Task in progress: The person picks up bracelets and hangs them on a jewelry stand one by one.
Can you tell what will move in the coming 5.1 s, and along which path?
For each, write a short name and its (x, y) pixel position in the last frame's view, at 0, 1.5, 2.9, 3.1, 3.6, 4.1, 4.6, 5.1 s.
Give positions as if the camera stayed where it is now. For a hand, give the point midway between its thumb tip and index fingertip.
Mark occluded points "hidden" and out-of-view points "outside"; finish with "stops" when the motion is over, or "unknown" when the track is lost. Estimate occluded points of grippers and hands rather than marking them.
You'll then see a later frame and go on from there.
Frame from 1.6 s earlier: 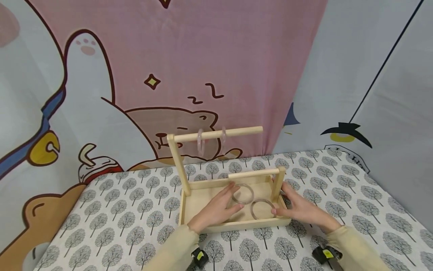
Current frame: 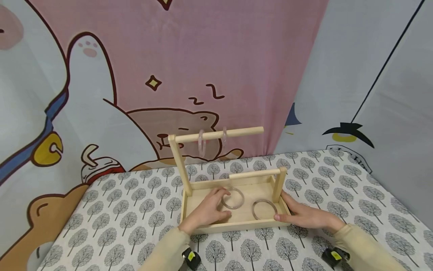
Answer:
translucent pale pink bangle: (233, 199) (226, 211) (224, 206) (224, 202) (225, 192) (225, 184) (233, 179) (242, 177)
left hand: (235, 205) (230, 211) (231, 203) (231, 199) (232, 191) (231, 183) (239, 178) (248, 176)

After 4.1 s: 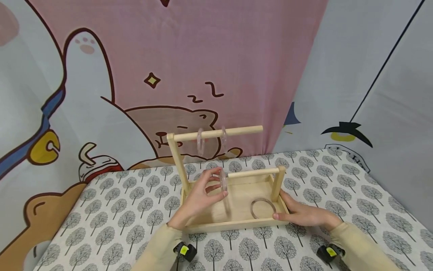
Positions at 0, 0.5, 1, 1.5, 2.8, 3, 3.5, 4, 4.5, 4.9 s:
translucent pale pink bangle: (224, 183) (231, 178) (241, 176) (250, 175) (268, 176) stops
left hand: (230, 182) (238, 177) (247, 175) (256, 174) (272, 176) (273, 174) (263, 167) (245, 166) (238, 179) (244, 189)

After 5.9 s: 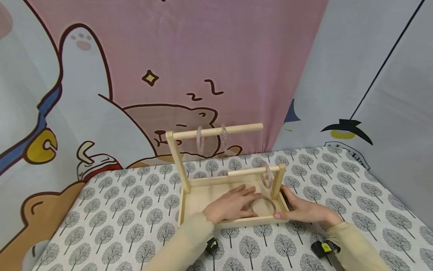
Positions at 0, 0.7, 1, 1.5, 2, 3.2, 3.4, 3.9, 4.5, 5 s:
translucent dusky pink bangle: (262, 207) (254, 206) (249, 207) (237, 207) (237, 208) (223, 206) (222, 205) (220, 197) (221, 192) (221, 185)
left hand: (265, 206) (256, 207) (249, 210) (237, 212) (241, 209) (229, 205) (229, 204) (227, 195) (227, 190) (227, 184)

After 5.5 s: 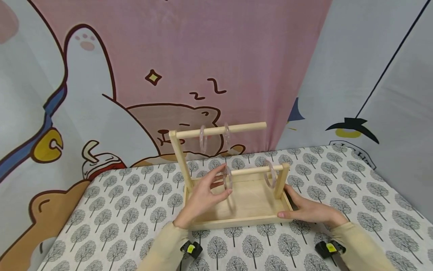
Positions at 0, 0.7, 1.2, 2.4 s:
translucent dusky pink bangle: (228, 179) (242, 175) (249, 174) (252, 177)
left hand: (234, 177) (247, 173) (254, 172) (252, 174)

